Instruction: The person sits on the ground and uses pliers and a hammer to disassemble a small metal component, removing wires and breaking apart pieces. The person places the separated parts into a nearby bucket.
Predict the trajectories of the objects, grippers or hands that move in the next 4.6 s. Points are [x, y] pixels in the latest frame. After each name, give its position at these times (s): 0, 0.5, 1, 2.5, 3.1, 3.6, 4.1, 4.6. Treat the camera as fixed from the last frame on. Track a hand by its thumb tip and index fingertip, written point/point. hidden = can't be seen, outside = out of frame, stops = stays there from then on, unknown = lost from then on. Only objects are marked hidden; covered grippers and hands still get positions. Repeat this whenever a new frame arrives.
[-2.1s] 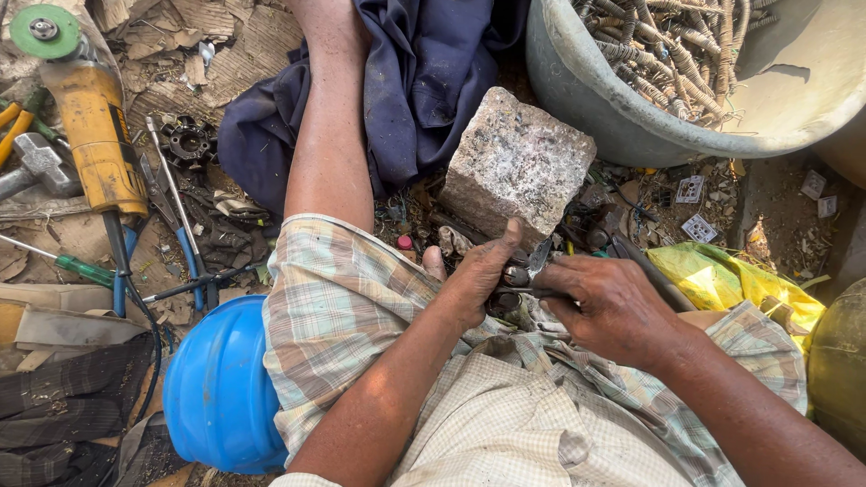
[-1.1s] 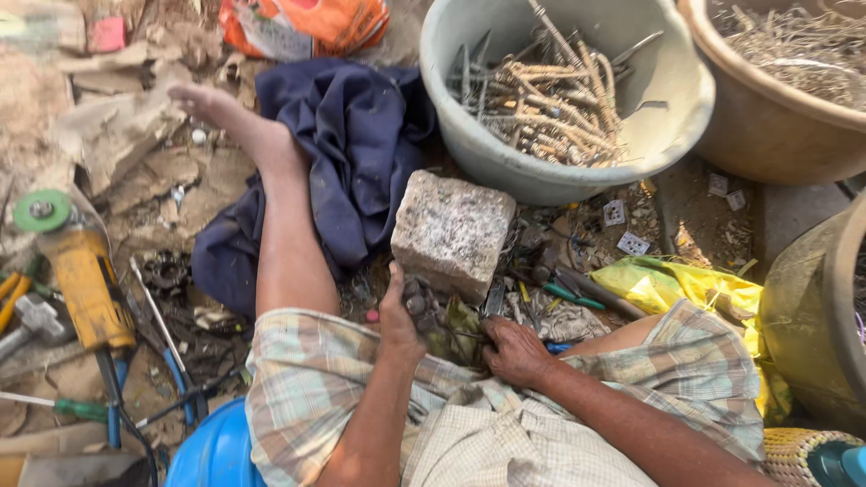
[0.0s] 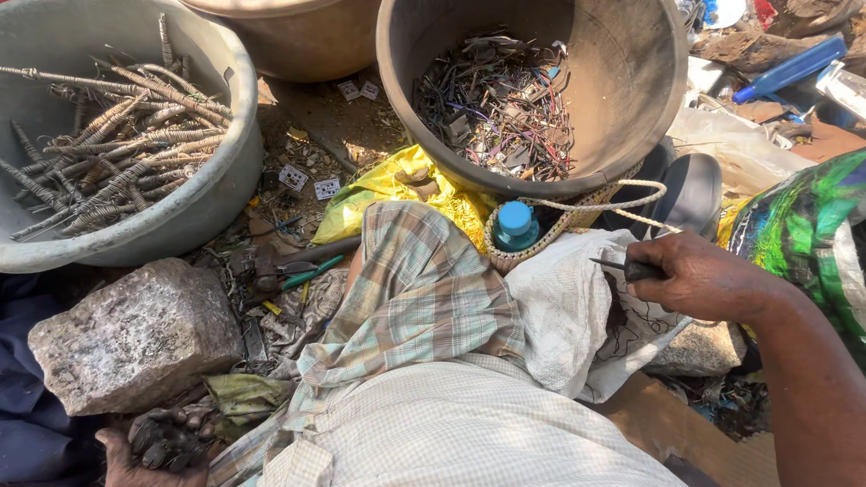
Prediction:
round motor stator with copper coils: [165, 440] [160, 440] [170, 421] [143, 326] [157, 328] [136, 332] stops
flat steel chisel: [254, 338] [254, 338] [254, 338] [254, 338] hidden hidden [266, 331] [226, 378]
thin black-handled pliers: [629, 268] hidden hidden [370, 253] [256, 330] hidden hidden hidden
left hand: [94, 411]/[174, 392] outside outside [178, 315]/[107, 303] [180, 365]/[141, 316] [244, 377]/[232, 360] [259, 357]/[258, 356] [200, 372]/[209, 360]

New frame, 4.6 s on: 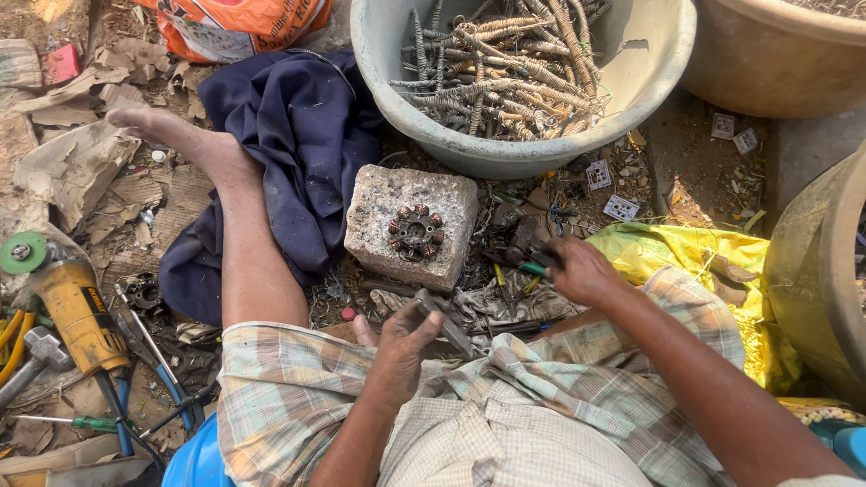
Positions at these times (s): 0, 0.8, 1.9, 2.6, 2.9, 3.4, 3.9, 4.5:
flat steel chisel: [445, 323] [426, 210] [438, 215] [436, 227] [442, 227] [448, 221] [444, 223] [452, 218]
hammer with dark handle: [548, 253] [571, 230] [602, 299] [546, 274] [592, 234] [557, 257] [536, 274] [582, 259]
left hand: [434, 302]/[437, 291] [446, 229]/[430, 202] [459, 238]/[440, 206] [454, 248]/[445, 218] [448, 250]/[445, 213] [456, 246]/[445, 217] [452, 241]/[448, 209] [460, 240]/[449, 208]
right hand: [542, 276]/[541, 261] [582, 243]/[601, 243] [585, 296]/[588, 313] [522, 287]/[530, 285] [553, 276]/[554, 272] [537, 279]/[543, 274] [524, 268]/[539, 273] [556, 258]/[558, 274]

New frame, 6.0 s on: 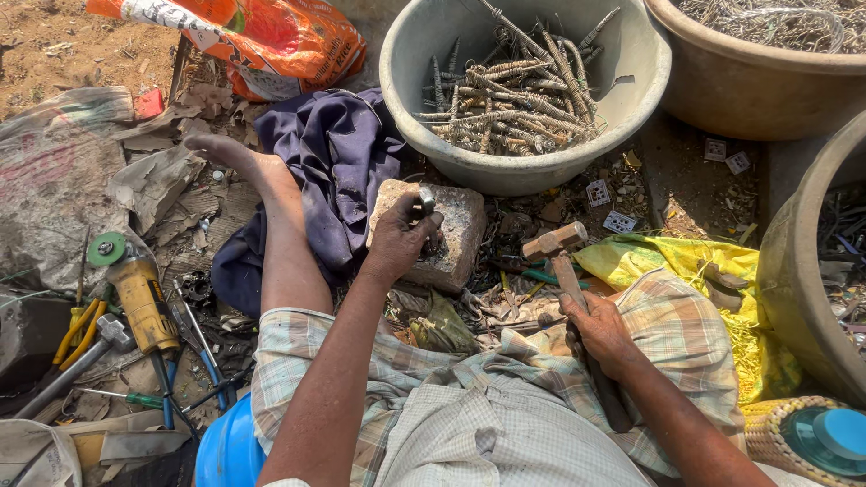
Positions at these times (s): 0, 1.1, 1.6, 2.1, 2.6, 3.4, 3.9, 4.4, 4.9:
flat steel chisel: [424, 203] [454, 217] [453, 220] [442, 220] [433, 223] [408, 208] [392, 223] [385, 245] [388, 232]
hammer with dark handle: [579, 308] [634, 226] [619, 198] [599, 218] [549, 236] [548, 302] [544, 309] stops
left hand: [440, 216]/[431, 210] [463, 238]/[449, 218] [460, 237]/[450, 218] [452, 242]/[441, 220] [446, 245]/[431, 217] [428, 219]/[420, 209] [415, 232]/[406, 216] [410, 243]/[400, 231] [417, 234]/[406, 221]
right hand: [562, 298]/[569, 319] [627, 239]/[603, 248] [601, 218]/[585, 232] [581, 229]/[571, 246] [524, 255]/[532, 261] [526, 297]/[534, 299] [523, 303]/[532, 316] stops

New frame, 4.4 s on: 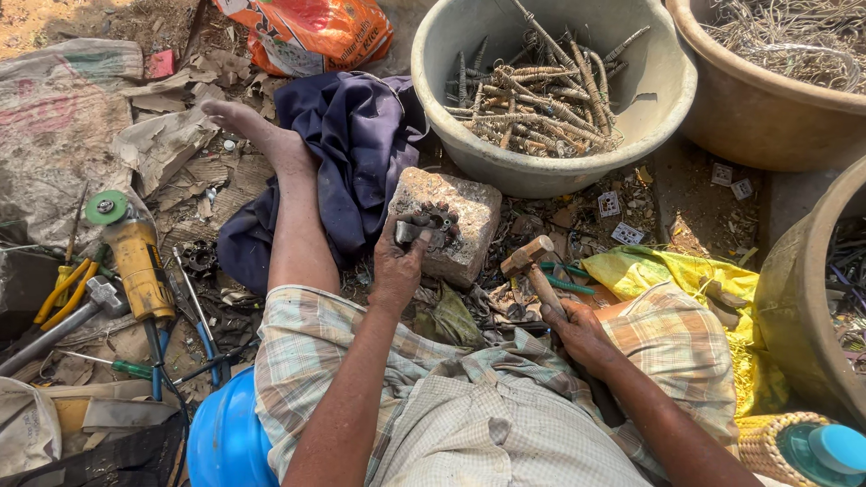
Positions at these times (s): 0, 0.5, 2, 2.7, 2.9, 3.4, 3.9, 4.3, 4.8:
flat steel chisel: [405, 233] [408, 220] [434, 224] [442, 212] [441, 217] [447, 213] [457, 215] [439, 206] [395, 202]
hammer with dark handle: [558, 314] [559, 314] [488, 231] [512, 216] [498, 224] [508, 221] [520, 222] [580, 271] [581, 278]
left hand: [430, 233]/[422, 220] [440, 225]/[428, 211] [470, 234]/[453, 204] [477, 227]/[460, 205] [481, 229]/[460, 204] [483, 227]/[461, 203] [487, 231]/[468, 194] [478, 216]/[450, 216] [405, 173]/[406, 183]
right hand: [539, 303]/[543, 321] [538, 303]/[545, 321] [494, 262]/[498, 224] [511, 256]/[519, 211] [501, 254]/[511, 221] [508, 248]/[522, 222] [517, 245]/[529, 217] [547, 255]/[558, 263] [491, 272]/[496, 253]

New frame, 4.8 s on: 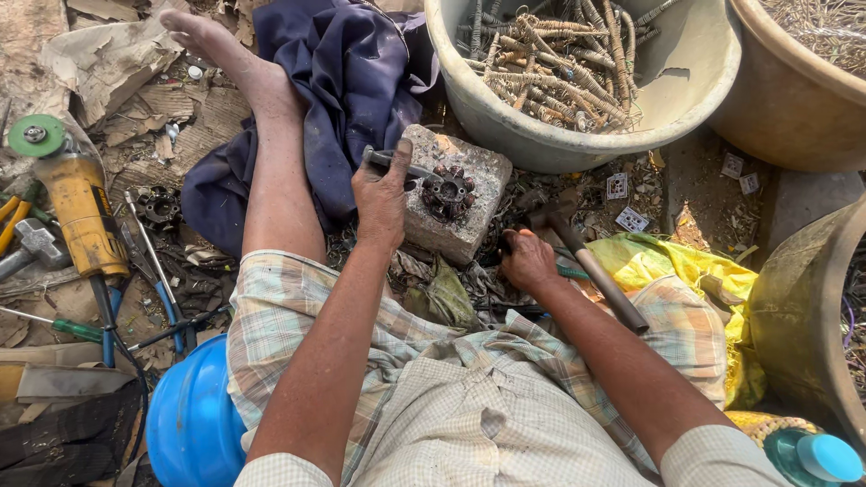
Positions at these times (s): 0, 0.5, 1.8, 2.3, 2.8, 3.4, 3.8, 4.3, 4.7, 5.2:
left hand: [414, 133]/[411, 144] [414, 124]/[392, 161] [437, 284]/[427, 263] [446, 291]/[446, 287] [500, 327]/[506, 315] [448, 288]/[449, 290] [418, 250]/[420, 250] [410, 227]/[414, 228] [422, 227]/[428, 235] [427, 228]/[436, 234]
right hand: [491, 250]/[498, 230] [482, 246]/[485, 211] [475, 295]/[464, 292] [466, 313]/[456, 300] [582, 380]/[571, 377] outside outside [467, 246]/[489, 194] [430, 229]/[440, 171] [434, 225]/[447, 176]

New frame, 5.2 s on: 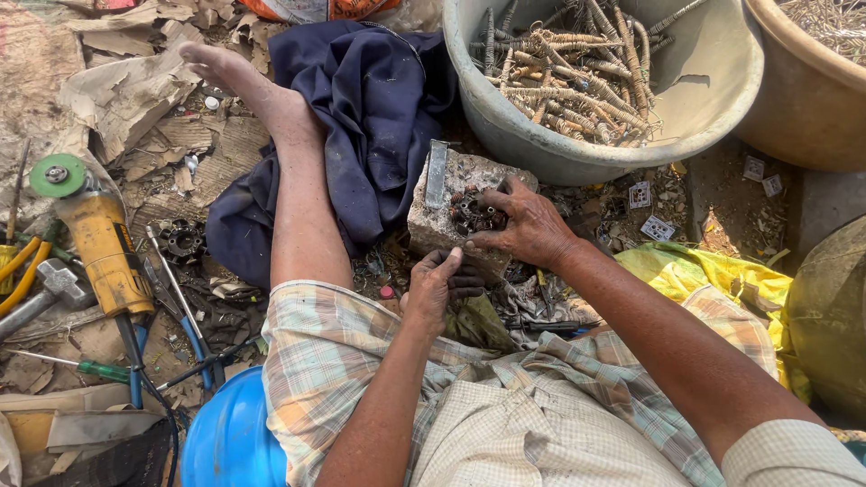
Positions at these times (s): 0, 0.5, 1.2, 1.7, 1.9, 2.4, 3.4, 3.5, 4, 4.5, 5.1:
round motor stator with copper coils: [475, 212] [455, 245] [469, 273] [474, 277] [474, 276] [475, 275] [471, 290] [472, 289] [462, 284] [445, 274] [440, 272]
left hand: [458, 250]/[465, 254] [429, 242]/[465, 236] [452, 241]/[472, 240] [465, 248]/[468, 244] [462, 245]/[474, 243] [447, 244]/[479, 246] [462, 250]/[480, 261] [462, 250]/[478, 261] [444, 249]/[465, 251] [411, 242]/[454, 233] [404, 240]/[437, 238]
right hand: [468, 248]/[477, 197] [451, 279]/[468, 237] [473, 269]/[480, 256] [477, 264]/[491, 242] [482, 255]/[487, 238] [487, 255]/[489, 244] [479, 311]/[483, 305] [481, 302]/[485, 297] [482, 284]/[480, 276] [572, 273]/[570, 267] [550, 329]/[550, 317]

